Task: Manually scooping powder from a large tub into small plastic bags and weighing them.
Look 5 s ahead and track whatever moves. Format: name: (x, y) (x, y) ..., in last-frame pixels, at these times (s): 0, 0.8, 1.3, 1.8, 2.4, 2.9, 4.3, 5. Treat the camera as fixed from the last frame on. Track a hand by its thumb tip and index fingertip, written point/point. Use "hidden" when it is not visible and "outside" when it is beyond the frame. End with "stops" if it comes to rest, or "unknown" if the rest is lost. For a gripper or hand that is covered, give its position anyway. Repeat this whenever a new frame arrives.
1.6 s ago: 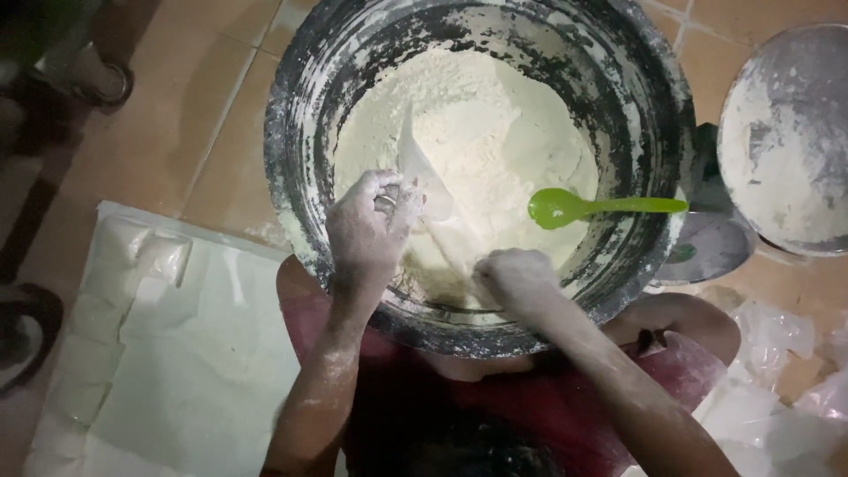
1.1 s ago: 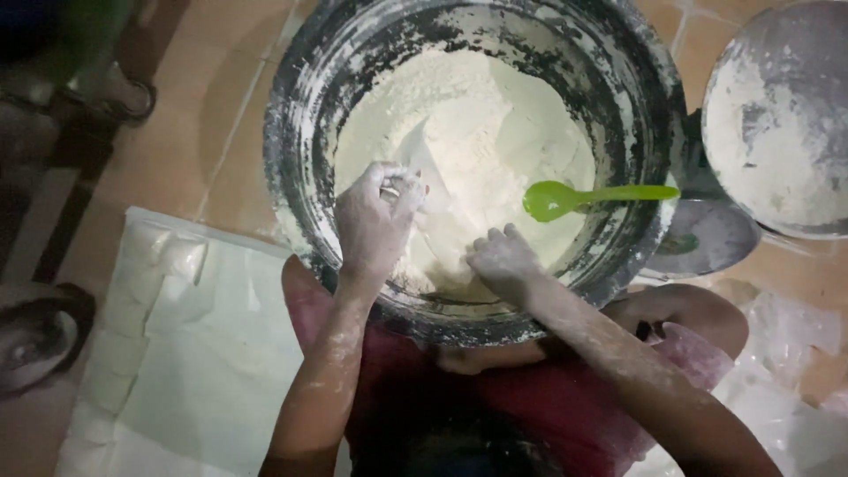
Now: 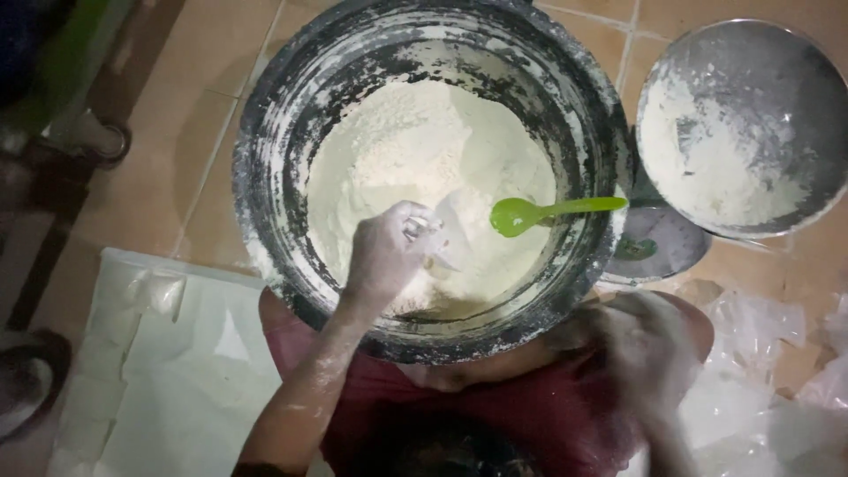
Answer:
green plastic scoop: (541, 212) (541, 212) (559, 224) (523, 248) (510, 229) (495, 215) (478, 203) (513, 192)
small clear plastic bag: (447, 232) (450, 245) (425, 202) (454, 219) (459, 237) (443, 236) (442, 222) (441, 227)
left hand: (441, 238)/(436, 221) (415, 249)/(408, 244) (414, 226)/(405, 217) (432, 228)/(428, 214) (459, 238)/(456, 229) (428, 230)/(426, 223) (411, 225)/(415, 223) (411, 226)/(414, 218)
right hand: (606, 322)/(631, 297) (523, 235)/(504, 183) (558, 233)/(572, 231) (522, 265)/(522, 252) (521, 251)/(531, 251) (535, 218)/(536, 212) (459, 213)/(456, 213) (511, 187)/(498, 185)

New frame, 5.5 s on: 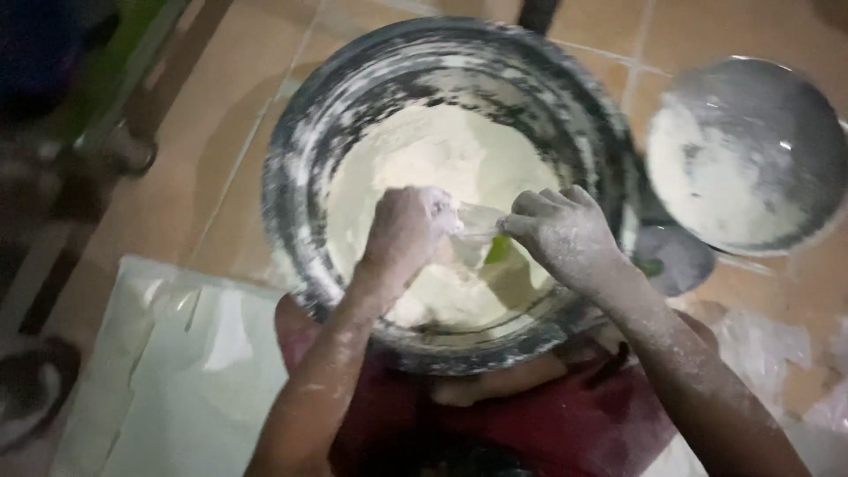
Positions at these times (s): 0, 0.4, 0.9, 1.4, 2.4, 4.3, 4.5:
green plastic scoop: (500, 246) (500, 246) (500, 246) (500, 246) (633, 216) (534, 244) (534, 244)
small clear plastic bag: (474, 228) (681, 161) (755, 168) (726, 165) (726, 165) (732, 161) (733, 148)
left hand: (454, 218)/(454, 215) (704, 100)/(689, 121) (796, 116)/(784, 122) (559, 161)/(550, 141) (501, 189)/(509, 163) (730, 130)/(751, 109) (734, 101)/(733, 112)
right hand: (517, 225)/(519, 234) (765, 173)/(774, 171) outside (632, 243)/(646, 219) (674, 231)/(674, 223) (740, 175)/(778, 146) (750, 165)/(778, 184)

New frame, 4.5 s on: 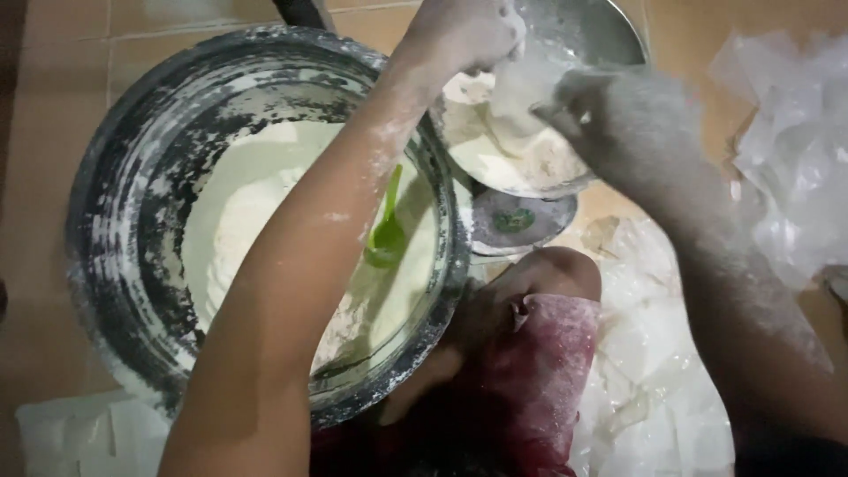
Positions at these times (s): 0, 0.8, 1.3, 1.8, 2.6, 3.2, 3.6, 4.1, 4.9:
small clear plastic bag: (526, 93) (248, 241) outside outside hidden hidden hidden hidden outside
small clear plastic bag: hidden hidden hidden hidden hidden hidden (678, 337) (670, 342) (421, 288)
left hand: (505, 44)/(513, 53) (195, 332)/(199, 282) outside outside outside (488, 394)/(494, 371) (657, 341)/(652, 338) (661, 345)/(656, 335) (383, 324)/(377, 314)
right hand: (541, 108)/(576, 118) (345, 176)/(328, 146) outside outside outside (640, 358)/(643, 356) (631, 363)/(658, 357) (669, 364)/(667, 368) (465, 295)/(487, 283)

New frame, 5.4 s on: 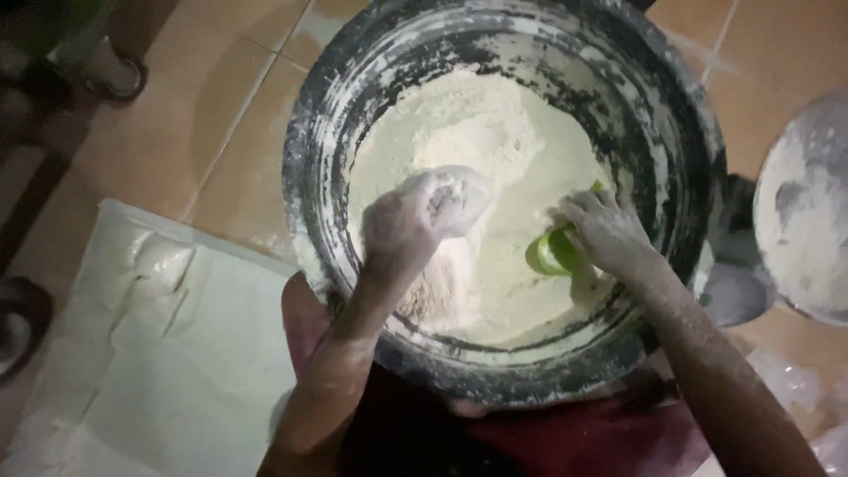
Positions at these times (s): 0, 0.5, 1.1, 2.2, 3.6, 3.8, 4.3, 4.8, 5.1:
green plastic scoop: (564, 242) (550, 240) (530, 233) (528, 172) (553, 220) (500, 216) (548, 231) (611, 258) (611, 258)
small clear plastic bag: (457, 199) (462, 189) (476, 204) hidden (494, 233) (484, 228) (487, 224) (555, 214) (792, 192)
left hand: (455, 195)/(445, 196) (449, 188)/(438, 165) (469, 196)/(468, 182) (494, 212)/(494, 214) (474, 224)/(470, 209) (482, 226)/(480, 227) (474, 215)/(475, 209) (570, 185)/(556, 185) outside
right hand: (571, 241)/(567, 216) (592, 241)/(585, 229) (521, 245)/(532, 232) (510, 205)/(508, 211) (571, 239)/(578, 223) (519, 219)/(530, 231) (580, 232)/(570, 221) (612, 242)/(612, 235) outside

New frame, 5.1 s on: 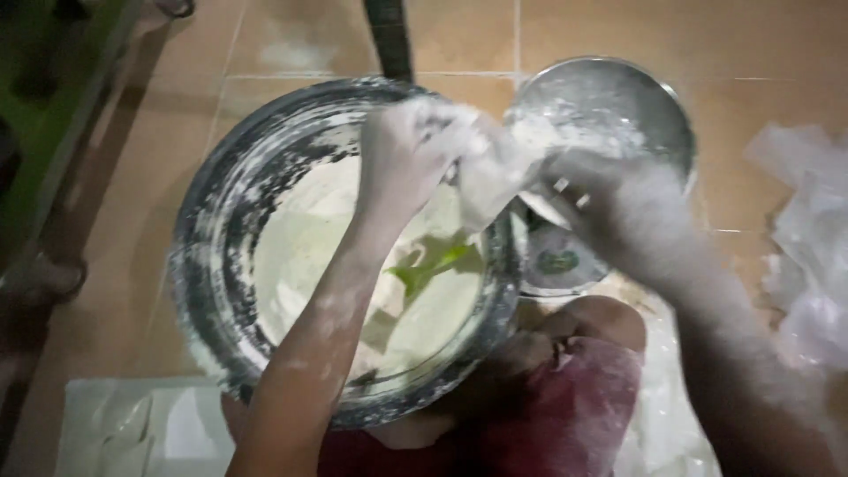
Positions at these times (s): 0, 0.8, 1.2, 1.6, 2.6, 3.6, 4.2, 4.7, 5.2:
green plastic scoop: (429, 268) (429, 268) (429, 268) (421, 275) (717, 114) (482, 271) (470, 271) (462, 271) (462, 271)
small clear plastic bag: (493, 175) (600, 165) (593, 161) (593, 161) (610, 158) (618, 148) (603, 157) (520, 134) (282, 272)
left hand: (471, 135)/(469, 126) (596, 122)/(579, 120) (384, 210)/(375, 197) (323, 273)/(321, 254) (586, 100)/(597, 65) (586, 27)/(596, 18) (592, 126)/(609, 111) (476, 86)/(482, 93) (277, 315)/(287, 287)
right hand: (553, 191)/(553, 191) (645, 183)/(656, 159) (476, 276)/(470, 248) (444, 273)/(447, 272) (745, 128)/(784, 119) (516, 267)/(520, 261) (607, 163)/(630, 152) (567, 126)/(581, 127) (341, 270)/(336, 258)

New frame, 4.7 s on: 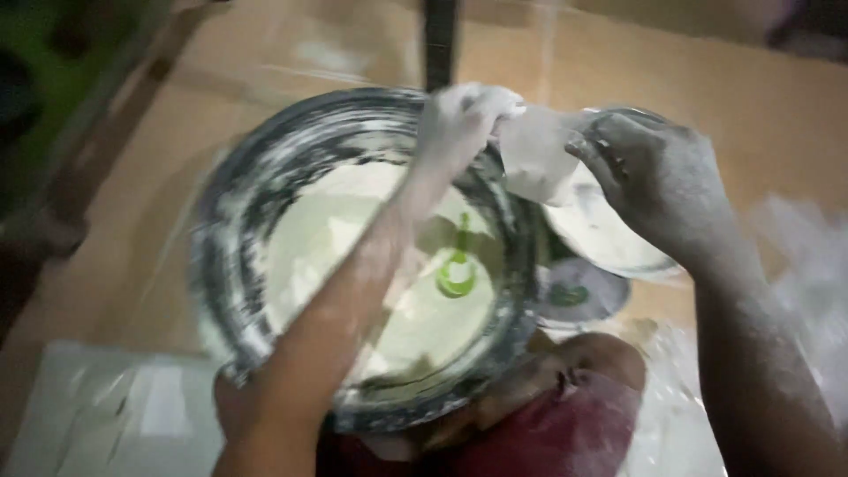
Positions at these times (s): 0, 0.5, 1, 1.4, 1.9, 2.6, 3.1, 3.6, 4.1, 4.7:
green plastic scoop: (458, 262) (458, 262) (458, 262) (458, 262) (458, 262) (458, 262) (458, 262) (458, 262) (458, 262) (450, 288)
small clear plastic bag: (537, 156) (285, 268) outside outside outside stops
small clear plastic bag: hidden hidden hidden hidden hidden outside (672, 468) (643, 467) (499, 325) (291, 292)
left hand: (499, 107)/(504, 114) (283, 305)/(295, 279) outside/(142, 468) outside outside/(105, 475) outside/(651, 472) (694, 463)/(691, 451) (685, 455)/(675, 447) (474, 341)/(464, 326) (264, 306)/(251, 305)
right hand: (581, 153)/(595, 156) (353, 267)/(349, 256) outside outside outside/(316, 472) outside outside (675, 476)/outside (523, 341)/(526, 347) (469, 282)/(455, 273)

